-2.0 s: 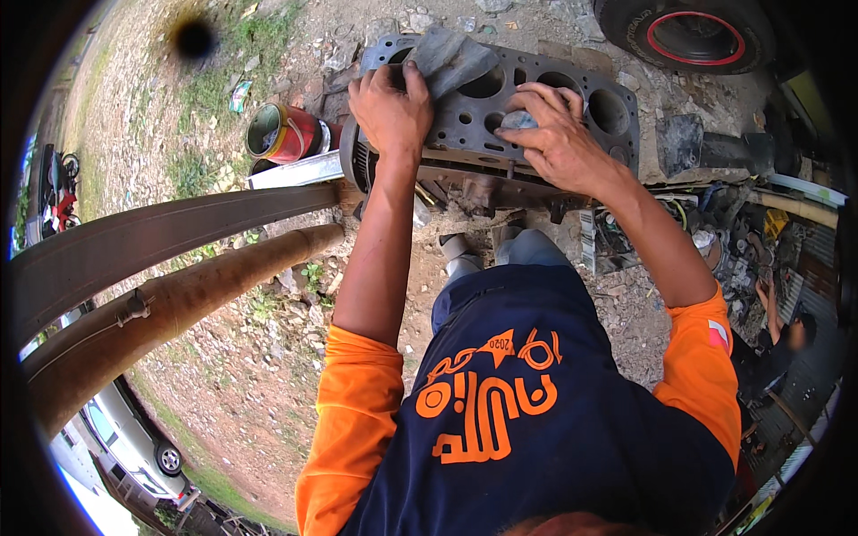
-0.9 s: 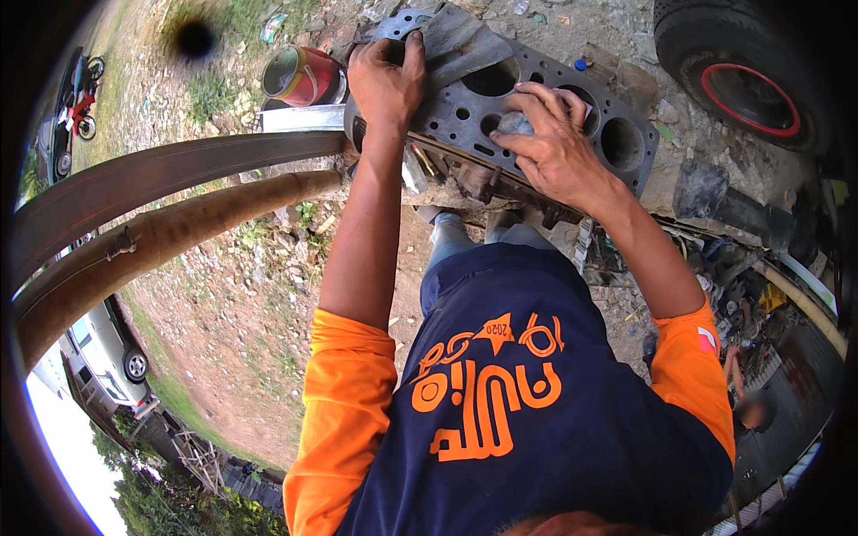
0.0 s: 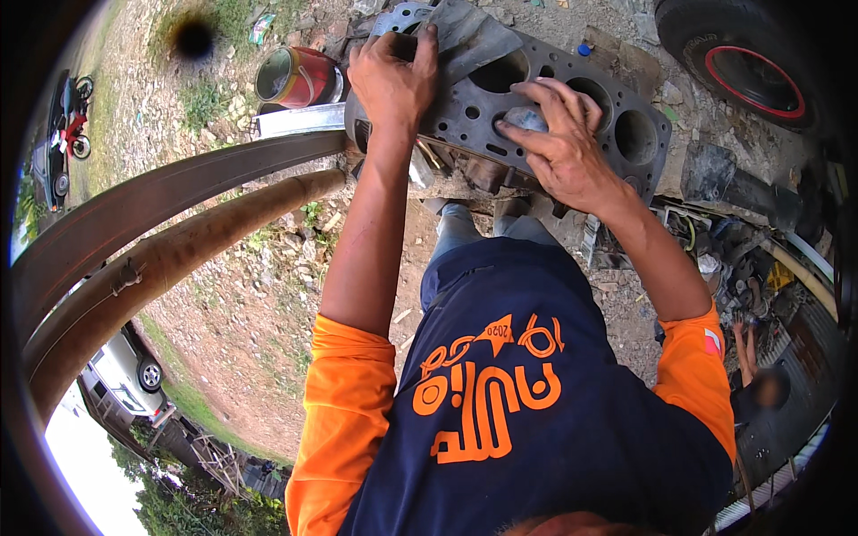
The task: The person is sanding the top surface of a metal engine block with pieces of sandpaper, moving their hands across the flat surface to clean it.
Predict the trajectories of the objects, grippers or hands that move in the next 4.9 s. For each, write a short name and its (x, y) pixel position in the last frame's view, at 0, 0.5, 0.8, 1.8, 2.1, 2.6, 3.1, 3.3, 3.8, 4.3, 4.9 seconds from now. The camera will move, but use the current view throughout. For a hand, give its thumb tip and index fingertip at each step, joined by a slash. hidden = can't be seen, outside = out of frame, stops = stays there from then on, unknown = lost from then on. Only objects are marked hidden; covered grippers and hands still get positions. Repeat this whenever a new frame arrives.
right hand: (528, 148)/(511, 130) (529, 157)/(517, 142) (509, 159)/(504, 139) (509, 147)/(505, 122) (516, 147)/(504, 126) (515, 142)/(501, 122) (514, 144)/(500, 126) (518, 141)/(507, 120) (512, 144)/(500, 125) (519, 144)/(509, 128) (525, 141)/(519, 123)

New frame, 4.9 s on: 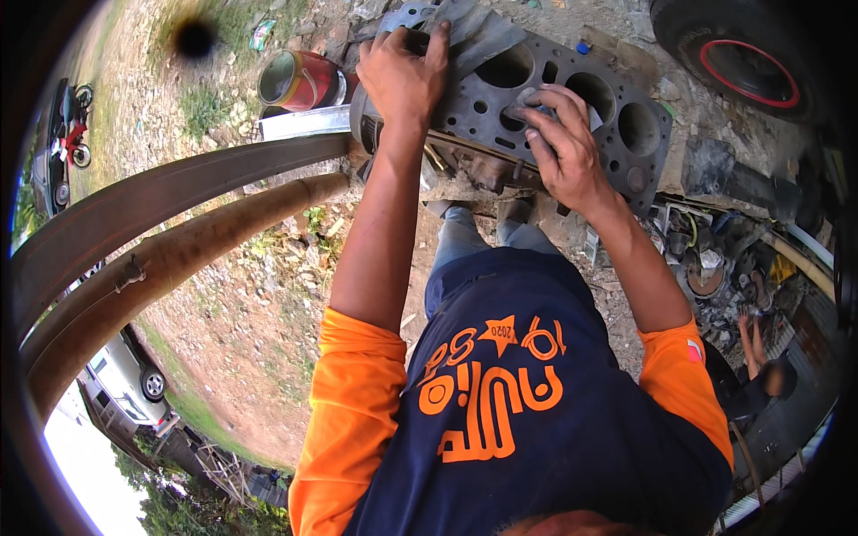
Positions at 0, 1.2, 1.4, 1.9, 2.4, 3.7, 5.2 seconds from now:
small folded gray sandpaper piece: (547, 107) (538, 121) (536, 120) (537, 122) (534, 132) (545, 118) (545, 114)
right hand: (531, 134)/(525, 116) (520, 152)/(507, 129) (514, 152)/(503, 126) (511, 153)/(501, 125) (502, 156)/(500, 125) (523, 147)/(514, 133) (525, 139)/(514, 125)

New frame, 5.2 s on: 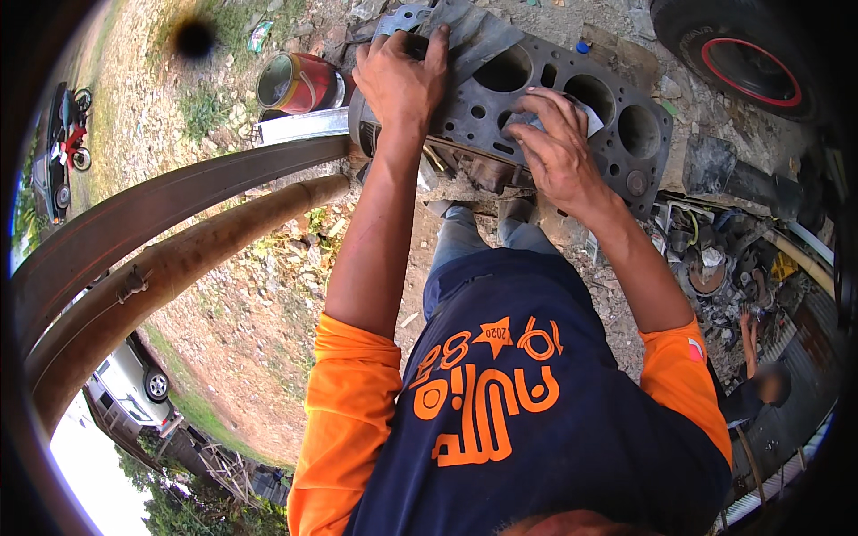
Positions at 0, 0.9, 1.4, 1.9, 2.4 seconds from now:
small folded gray sandpaper piece: (544, 118) (566, 100) (568, 101) (561, 112) (556, 111)
right hand: (524, 143)/(514, 129) (548, 137)/(535, 116) (546, 143)/(531, 130) (529, 143)/(515, 128) (526, 150)/(512, 132)

